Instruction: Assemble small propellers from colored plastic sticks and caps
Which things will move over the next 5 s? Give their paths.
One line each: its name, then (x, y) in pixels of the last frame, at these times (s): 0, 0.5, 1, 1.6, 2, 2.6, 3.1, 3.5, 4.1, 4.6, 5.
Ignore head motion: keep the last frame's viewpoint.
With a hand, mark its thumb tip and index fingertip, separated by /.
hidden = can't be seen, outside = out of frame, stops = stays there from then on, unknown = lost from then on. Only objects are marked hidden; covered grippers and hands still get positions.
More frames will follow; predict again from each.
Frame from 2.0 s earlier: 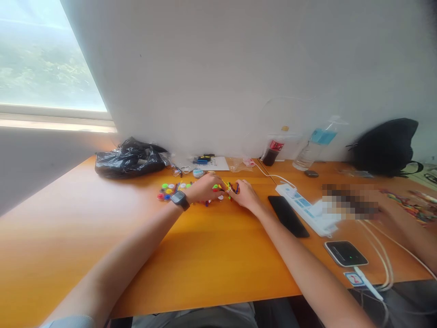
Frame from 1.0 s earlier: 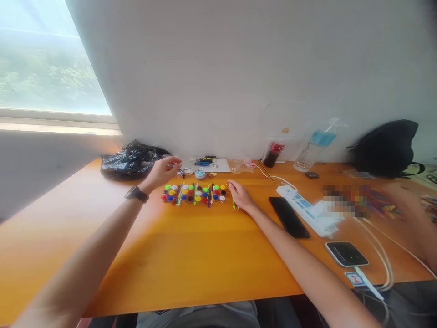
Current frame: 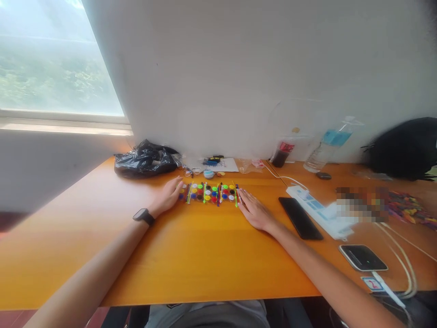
yellow plastic cap: (182, 191) (182, 191) (182, 191) (182, 191) (182, 191) (182, 191) (174, 189) (175, 189) (175, 188) (175, 187) (187, 203)
left hand: (182, 183)/(184, 179) (189, 191)/(188, 177) (175, 182)/(178, 178) (172, 186)/(177, 183) (175, 184)/(176, 185) (179, 188)/(176, 188) (184, 189)/(182, 192) (184, 189)/(181, 193) (184, 190)/(181, 191) (181, 188)/(181, 189) (199, 202)/(199, 204)
right hand: (238, 205)/(237, 189) (237, 206)/(238, 188) (250, 197)/(246, 188) (252, 200)/(246, 192) stops

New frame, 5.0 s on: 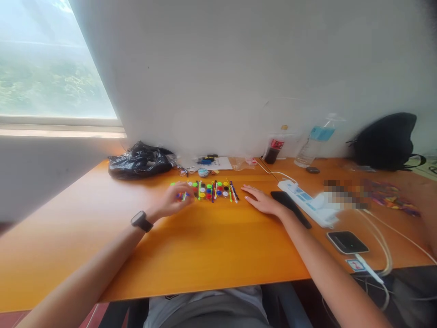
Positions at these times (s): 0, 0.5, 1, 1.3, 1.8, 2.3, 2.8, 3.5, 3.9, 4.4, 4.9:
yellow plastic cap: (182, 201) (201, 223) (201, 223) (201, 223) (201, 223) (201, 223) (201, 223) (201, 223) (201, 223) (203, 214) (206, 214)
yellow plastic stick: (184, 194) (184, 194) (184, 194) (184, 194) (184, 194) (184, 194) (184, 194) (186, 191) (212, 198) (216, 195) (206, 203)
left hand: (193, 199)/(193, 200) (185, 196)/(184, 197) (182, 194)/(181, 196) (182, 194)/(181, 196) (181, 194)/(181, 196) (182, 192)/(182, 196) (181, 190)/(181, 193) (190, 188)/(190, 190) (206, 208)/(210, 205) (205, 218)/(207, 215) (209, 220)/(211, 203)
right hand: (246, 197)/(240, 189) (245, 197)/(240, 189) (245, 197)/(240, 189) (246, 197)/(241, 189) (245, 197)/(240, 188) (246, 197)/(240, 189) (245, 197)/(240, 189) (241, 187)/(238, 184) (214, 189)/(210, 193) (217, 193)/(219, 195) (212, 204)/(210, 203)

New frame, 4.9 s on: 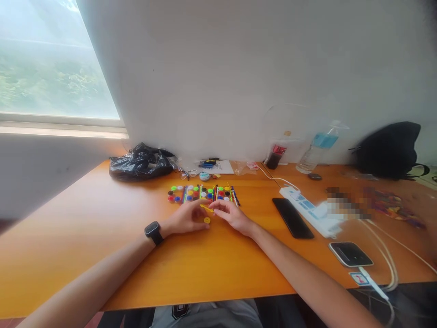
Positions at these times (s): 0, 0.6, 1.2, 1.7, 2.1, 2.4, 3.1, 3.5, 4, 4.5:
yellow plastic stick: (207, 209) (203, 219) (204, 219) (209, 219) (209, 219) (209, 219) (209, 219) (206, 221) stops
left hand: (210, 226)/(212, 208) (209, 222)/(208, 220) (211, 221)/(209, 225) (208, 213)/(208, 211) (195, 193)/(197, 200) (178, 181)/(182, 185) (174, 186)/(173, 186) (173, 184)/(172, 184) (210, 221)/(208, 220) (201, 203)/(203, 204)
right hand: (213, 210)/(211, 209) (209, 216)/(211, 214) (209, 218)/(210, 217) (217, 203)/(215, 209) (228, 192)/(233, 212) (220, 199)/(223, 219) (221, 198)/(222, 212) (213, 218)/(205, 215) (210, 219)/(209, 221) (222, 195)/(225, 213)

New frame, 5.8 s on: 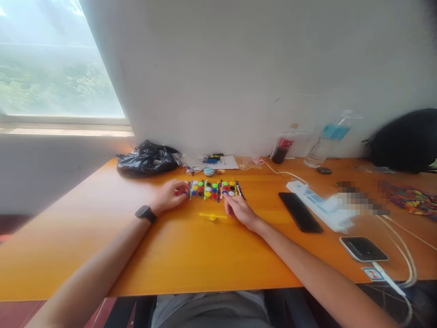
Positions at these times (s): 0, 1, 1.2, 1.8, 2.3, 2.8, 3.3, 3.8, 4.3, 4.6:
yellow plastic cap: (212, 218) (212, 218) (212, 218) (212, 218) (212, 218) (212, 218) (211, 214) (206, 208) stops
yellow plastic stick: (213, 216) (213, 216) (213, 216) (213, 216) (213, 216) (213, 216) (215, 212) (209, 207) (208, 206) hidden
blue plastic stick: (190, 190) (190, 190) (190, 190) (190, 190) (191, 186) (215, 200) (226, 201) (226, 205) (222, 214) (216, 208)
left hand: (184, 194)/(189, 192) (189, 188)/(192, 189) (189, 189)/(190, 191) (189, 189)/(189, 192) (190, 185)/(190, 186) (210, 203)/(212, 203) (214, 217)/(214, 215) (202, 202)/(210, 203) (210, 198)/(210, 192) (210, 199)/(209, 194)
right hand: (224, 193)/(228, 214) (223, 194)/(227, 216) (223, 193)/(227, 215) (228, 190)/(230, 211) (229, 189)/(231, 210) (217, 202)/(215, 206) (226, 192)/(226, 201) (223, 195)/(224, 202) (218, 202)/(219, 208) (214, 207)/(216, 210)

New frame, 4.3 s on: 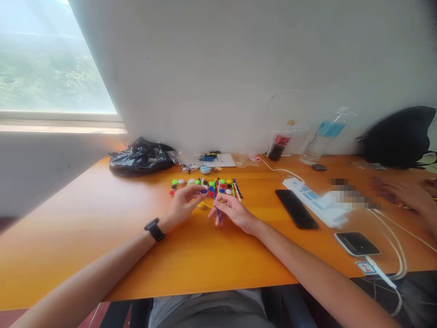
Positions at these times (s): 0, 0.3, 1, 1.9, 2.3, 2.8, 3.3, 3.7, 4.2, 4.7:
blue plastic stick: (218, 212) (213, 207) (209, 201) (209, 204) (205, 209) (192, 185) (196, 190) (203, 197) (205, 198) (208, 205)
blue plastic cap: (203, 191) (203, 193) (207, 200) (209, 204) (207, 208) (192, 184) (196, 190) (204, 194) (205, 197) (206, 200)
left hand: (207, 196)/(206, 191) (207, 198)/(206, 192) (212, 206)/(211, 198) (210, 209)/(213, 202) (207, 212)/(212, 208) (195, 189)/(192, 187) (198, 190)/(197, 187) (202, 193)/(205, 189) (203, 196)/(204, 194) (207, 200)/(206, 198)
right hand: (215, 200)/(216, 206) (210, 206)/(213, 209) (214, 202)/(215, 202) (212, 207)/(213, 210) (213, 210)/(212, 213) (214, 207)/(209, 205) (212, 213)/(210, 215) (221, 200)/(216, 193) (228, 194)/(234, 221) (230, 190)/(236, 217)

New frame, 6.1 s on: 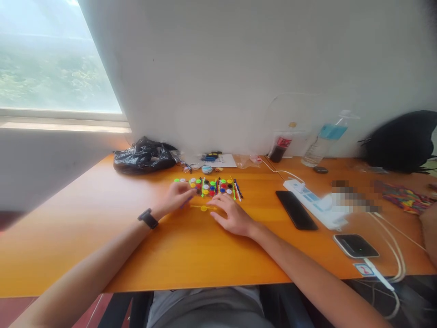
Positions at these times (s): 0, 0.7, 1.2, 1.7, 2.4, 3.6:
yellow plastic cap: (203, 209) (207, 215) (213, 212) (213, 212) hidden (209, 211)
yellow plastic stick: (203, 207) (211, 215) (209, 216) (208, 213) (214, 209) (213, 210)
left hand: (198, 191)/(192, 198) (207, 206)/(203, 211) (210, 206)/(203, 213) (212, 219)/(216, 210) (213, 214)/(217, 210) (191, 184)/(191, 181)
right hand: (213, 213)/(207, 206) (211, 218)/(206, 212) (217, 214)/(211, 215) (215, 216)/(207, 203) (213, 212)/(213, 209) (220, 194)/(221, 204)

